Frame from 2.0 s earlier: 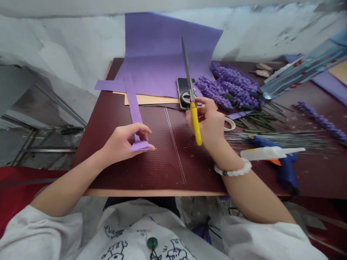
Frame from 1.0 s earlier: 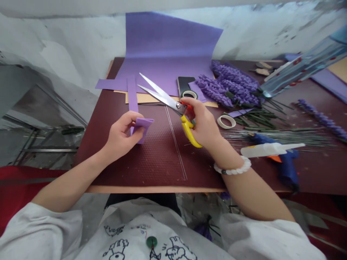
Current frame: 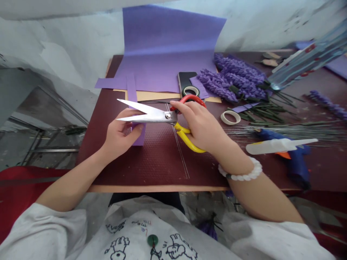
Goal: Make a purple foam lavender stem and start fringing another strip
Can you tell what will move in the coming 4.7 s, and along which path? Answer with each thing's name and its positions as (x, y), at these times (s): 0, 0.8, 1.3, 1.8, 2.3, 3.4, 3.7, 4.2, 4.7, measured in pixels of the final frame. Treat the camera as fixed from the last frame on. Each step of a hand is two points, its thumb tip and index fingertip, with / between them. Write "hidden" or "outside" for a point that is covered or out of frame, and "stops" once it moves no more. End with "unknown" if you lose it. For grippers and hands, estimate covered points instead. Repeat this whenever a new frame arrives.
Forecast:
long folded purple foam strip: (138, 133) (134, 135) (134, 136) (134, 137) (134, 138) (132, 138) stops
left hand: (147, 126)/(145, 118) (143, 123)/(141, 117) (143, 124)/(140, 118) (142, 125)/(139, 119) (141, 125)/(139, 118) (141, 124)/(140, 119) (137, 118)/(135, 115) (140, 121)/(137, 117) (138, 122)/(137, 120)
right hand: (174, 128)/(169, 104) (174, 129)/(167, 106) (171, 131)/(164, 111) (172, 131)/(166, 116) (175, 130)/(169, 116) (173, 128)/(167, 111) (173, 129)/(167, 110) (171, 131)/(166, 115) (176, 130)/(169, 117)

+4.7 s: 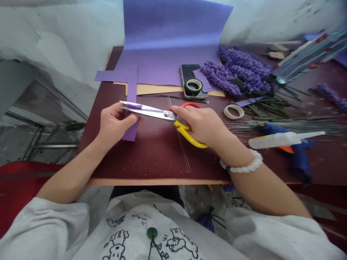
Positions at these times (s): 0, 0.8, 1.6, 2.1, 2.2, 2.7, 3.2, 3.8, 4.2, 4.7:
right hand: (177, 124)/(171, 111) (172, 124)/(165, 107) (172, 126)/(165, 113) (171, 125)/(165, 106) (171, 125)/(165, 107) (171, 125)/(165, 108) (172, 125)/(167, 113) (170, 125)/(163, 109) (170, 125)/(165, 113) (169, 125)/(164, 109)

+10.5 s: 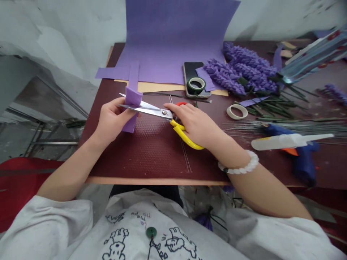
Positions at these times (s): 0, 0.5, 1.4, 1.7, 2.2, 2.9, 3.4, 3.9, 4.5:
scissors with red and yellow handles: (165, 113) (165, 111) (164, 111) (164, 113) (164, 114) (169, 109) (174, 113) stops
long folded purple foam strip: (130, 123) (130, 125) (135, 122) (134, 123) (135, 125) (127, 115) (123, 113) (126, 111) (128, 111)
small purple foam offcut: (206, 79) (206, 79) (206, 79) (206, 79) (206, 79) (206, 79) (206, 79) (212, 77) (241, 86)
left hand: (140, 108)/(137, 106) (141, 113)/(139, 112) (143, 112)/(140, 107) (143, 114)/(141, 111) (143, 115)/(141, 113) (130, 101)/(127, 101) (121, 99)/(119, 101) (132, 109)/(131, 111) (133, 111)/(132, 114)
right hand: (170, 124)/(165, 107) (172, 123)/(166, 107) (172, 123)/(166, 108) (171, 124)/(166, 109) (172, 124)/(167, 111) (177, 120)/(172, 103) (201, 102)/(197, 96) (222, 86)/(221, 81) (209, 83)/(202, 84)

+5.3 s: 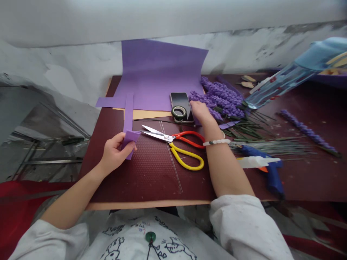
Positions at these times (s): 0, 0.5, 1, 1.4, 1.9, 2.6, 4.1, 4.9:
scissors with red and yellow handles: (168, 138) (168, 138) (168, 138) (168, 138) (168, 138) (168, 139) (169, 127) (160, 136)
dark green tape roll: (179, 113) (176, 114) (174, 115) (172, 115) (200, 108) (203, 112) stops
left hand: (134, 143)/(133, 145) (135, 143)/(133, 145) (135, 143)/(134, 145) (135, 143)/(134, 144) (135, 143)/(134, 144) (137, 141)/(134, 143) (130, 134)/(125, 133) (124, 130)/(122, 131)

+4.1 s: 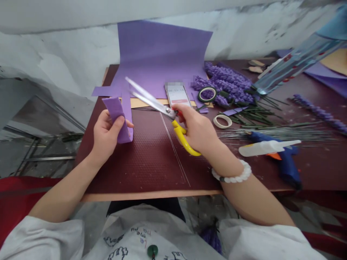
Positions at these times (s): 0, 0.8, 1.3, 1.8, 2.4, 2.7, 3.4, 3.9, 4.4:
scissors with red and yellow handles: (169, 111) (159, 123) stops
long folded purple foam strip: (122, 126) (120, 126) (118, 126) (118, 127) (118, 128) (118, 128) (117, 128) stops
left hand: (125, 118)/(120, 118) (119, 115)/(116, 117) (116, 115)/(115, 117) (119, 117)/(117, 119) (119, 117)/(117, 120) (119, 117)/(117, 119) (119, 116)/(117, 119) (117, 115)/(114, 119) (115, 113)/(113, 118)
right hand: (175, 126)/(170, 110) (169, 133)/(163, 119) (169, 134)/(164, 123) (169, 134)/(164, 125) (168, 134)/(164, 126) (169, 135)/(164, 127) (169, 135)/(164, 128) (167, 133)/(162, 124) (170, 134)/(163, 124)

